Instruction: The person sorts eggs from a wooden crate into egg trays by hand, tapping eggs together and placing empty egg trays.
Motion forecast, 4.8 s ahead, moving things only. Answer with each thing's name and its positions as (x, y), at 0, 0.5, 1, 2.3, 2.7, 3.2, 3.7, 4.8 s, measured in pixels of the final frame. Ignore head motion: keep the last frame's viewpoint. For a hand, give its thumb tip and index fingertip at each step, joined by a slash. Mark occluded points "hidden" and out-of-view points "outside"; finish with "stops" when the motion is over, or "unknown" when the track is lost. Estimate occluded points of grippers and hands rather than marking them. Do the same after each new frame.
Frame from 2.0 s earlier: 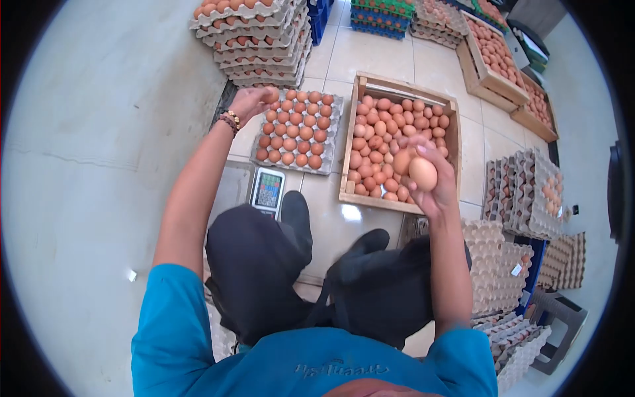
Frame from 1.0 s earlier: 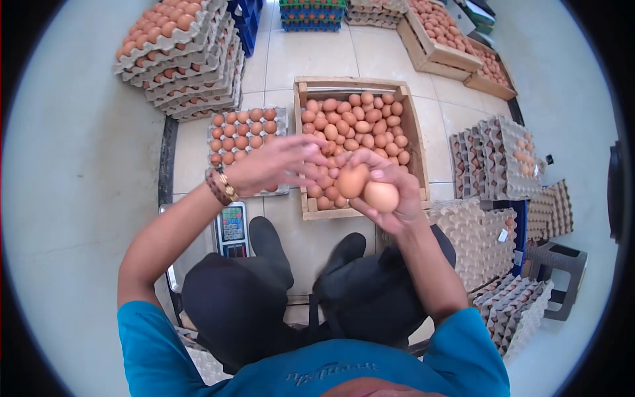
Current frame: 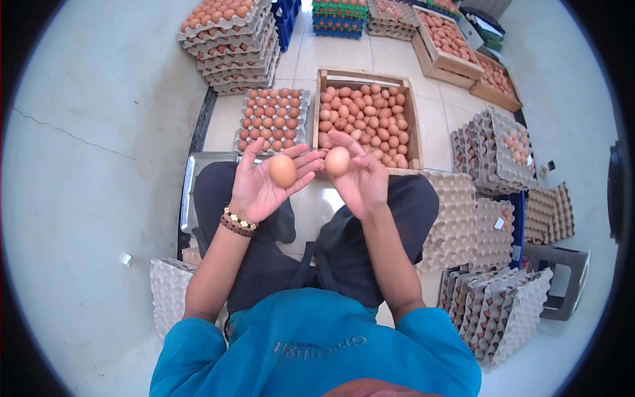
darker brown egg: (283, 170) (281, 220) (188, 272) hidden hidden hidden (248, 63) (129, 126)
pale brown egg: (337, 161) (307, 190) (198, 252) hidden hidden hidden (166, 287) (166, 287)
light grey egg tray: (522, 313) (522, 313) hidden (533, 306) (535, 305) (580, 289) (430, 80) (259, 109)
left hand: (260, 138)/(305, 145) (284, 197)/(300, 188) (194, 265)/(196, 247) (143, 218)/(135, 209) (151, 210)/(144, 201) (154, 181)/(151, 175) (277, 50)/(280, 50) (113, 115)/(116, 114)
right hand: (358, 148)/(336, 133) (298, 204)/(308, 171) (272, 231)/(270, 208) (525, 302)/(526, 319) (530, 304)/(527, 318) (568, 292)/(577, 303) (424, 128)/(456, 90) (257, 129)/(255, 103)

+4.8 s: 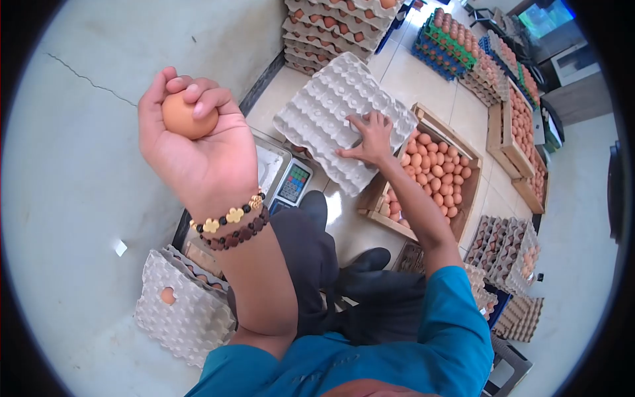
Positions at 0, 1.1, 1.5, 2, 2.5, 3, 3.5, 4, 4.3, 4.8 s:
darker brown egg: (189, 114) (359, 88) (346, 127) (338, 149) (345, 156) (351, 165) (351, 165) (351, 165) hidden hidden
stack of beige egg trays: (473, 286) (473, 286) (473, 286) (473, 286) (473, 286) (450, 299) (451, 305) (457, 309) (468, 302) (477, 292)
left hand: (159, 80)/(165, 75) (338, 28)/(386, 57) (446, 123)/(418, 104) (450, 231)/(450, 215) (459, 214)/(454, 177) (446, 209)/(442, 178) (446, 216)/(446, 191) (449, 222)/(444, 191) (453, 227)/(448, 196) (448, 213)/(440, 181)
right hand: (340, 152)/(351, 118) (393, 100)/(396, 79) (412, 133)/(412, 108) (339, 153)/(341, 142) (460, 208)/(464, 199) (443, 320)/(458, 327) (441, 322)/(450, 327) (442, 325)/(448, 331) (462, 322)/(468, 327) (442, 202)/(443, 192)

